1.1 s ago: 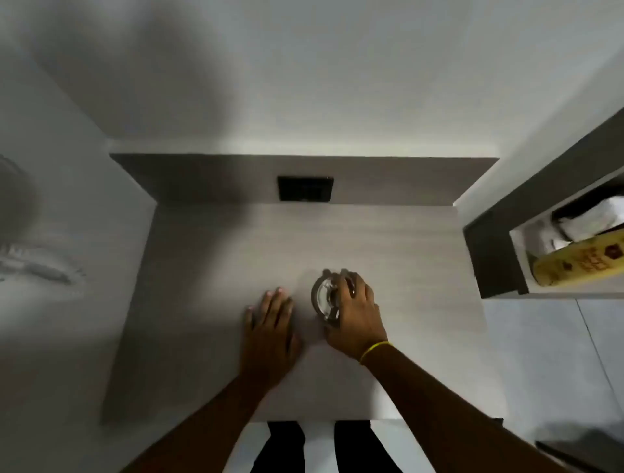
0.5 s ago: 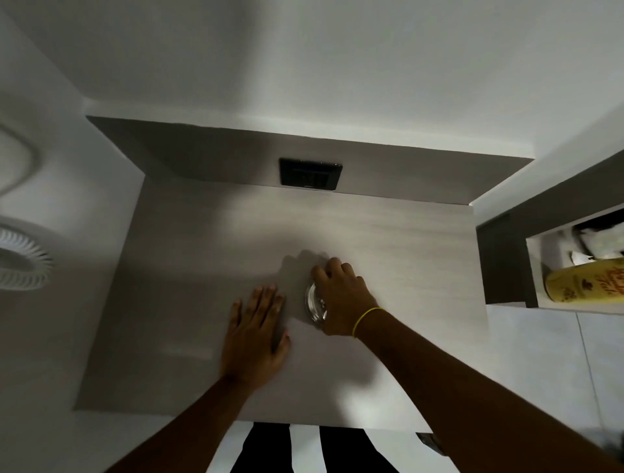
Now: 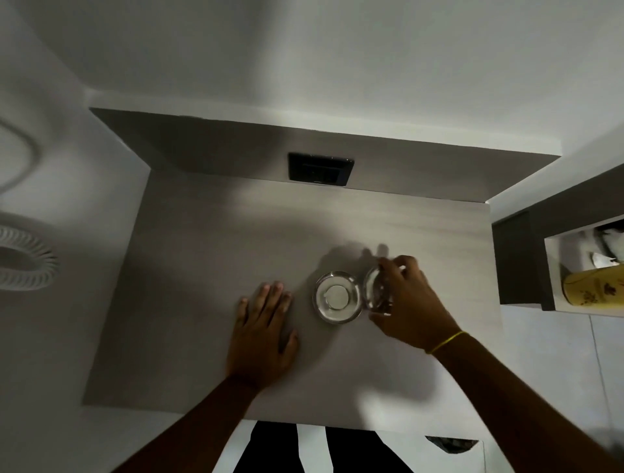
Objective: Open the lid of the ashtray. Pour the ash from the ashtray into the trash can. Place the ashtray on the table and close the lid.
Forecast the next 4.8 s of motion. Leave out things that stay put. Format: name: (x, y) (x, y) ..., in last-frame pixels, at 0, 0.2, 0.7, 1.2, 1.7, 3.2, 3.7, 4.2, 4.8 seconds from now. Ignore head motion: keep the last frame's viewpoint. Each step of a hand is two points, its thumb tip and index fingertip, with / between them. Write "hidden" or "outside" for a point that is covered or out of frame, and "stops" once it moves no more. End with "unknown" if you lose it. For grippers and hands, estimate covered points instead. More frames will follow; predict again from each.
round steel ashtray bowl: (337, 297) (337, 297) (337, 297) (362, 301) (576, 457) (469, 412) (484, 430) (564, 429) (336, 299)
left hand: (293, 333)/(286, 293) (292, 332)/(285, 293) (319, 399)/(334, 351) (411, 407)/(423, 386) (416, 407)/(436, 382) (422, 425)/(431, 392) (411, 418)/(436, 391) (424, 433)/(430, 390) (300, 339)/(290, 304)
right hand: (369, 319)/(378, 261) (382, 317)/(390, 258) (368, 293)/(369, 272) (389, 297)/(380, 287) outside/(612, 467) (471, 417)/(473, 402) (488, 436)/(501, 441) (553, 448)/(578, 459) (357, 313)/(362, 308)

